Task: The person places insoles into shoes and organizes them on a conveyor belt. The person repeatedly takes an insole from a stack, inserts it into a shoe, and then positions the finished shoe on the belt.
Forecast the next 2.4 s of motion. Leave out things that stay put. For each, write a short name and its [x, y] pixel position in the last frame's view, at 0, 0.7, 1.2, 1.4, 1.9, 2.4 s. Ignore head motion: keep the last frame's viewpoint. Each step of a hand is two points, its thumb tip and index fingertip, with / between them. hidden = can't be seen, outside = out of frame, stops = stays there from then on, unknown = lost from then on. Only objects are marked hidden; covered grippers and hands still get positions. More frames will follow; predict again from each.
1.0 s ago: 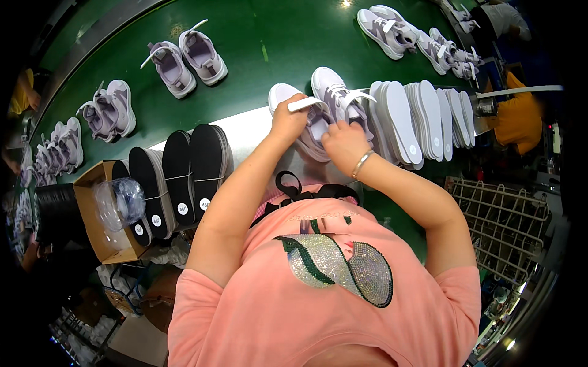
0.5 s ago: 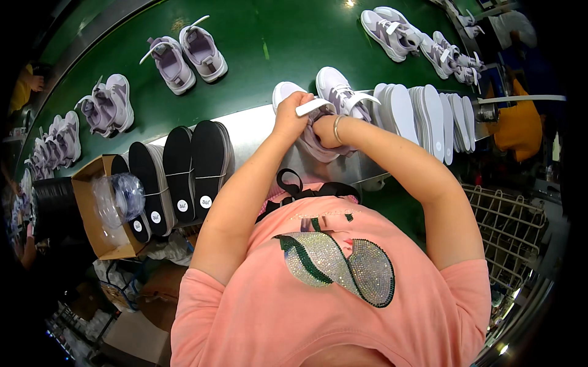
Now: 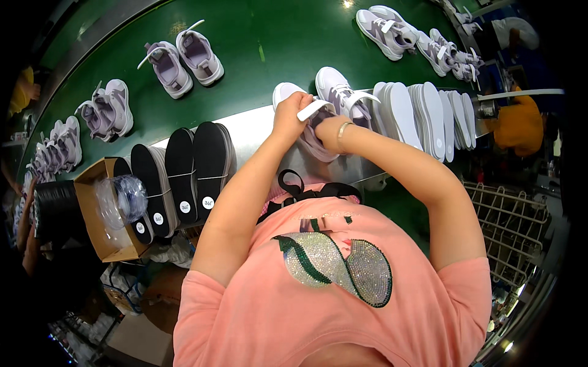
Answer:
white and lilac sneaker: [305, 121] [305, 122] [291, 119] stops
left hand: [312, 96]/[311, 103] [311, 97]/[309, 103] [323, 130]/[306, 97] [294, 134]/[296, 131] [173, 132]/[147, 118] [358, 120]/[357, 99]
right hand: [325, 143]/[326, 139] [315, 117]/[313, 125] [355, 136]/[354, 139] [353, 144]/[354, 138] [358, 146]/[359, 136] [433, 123]/[446, 118]

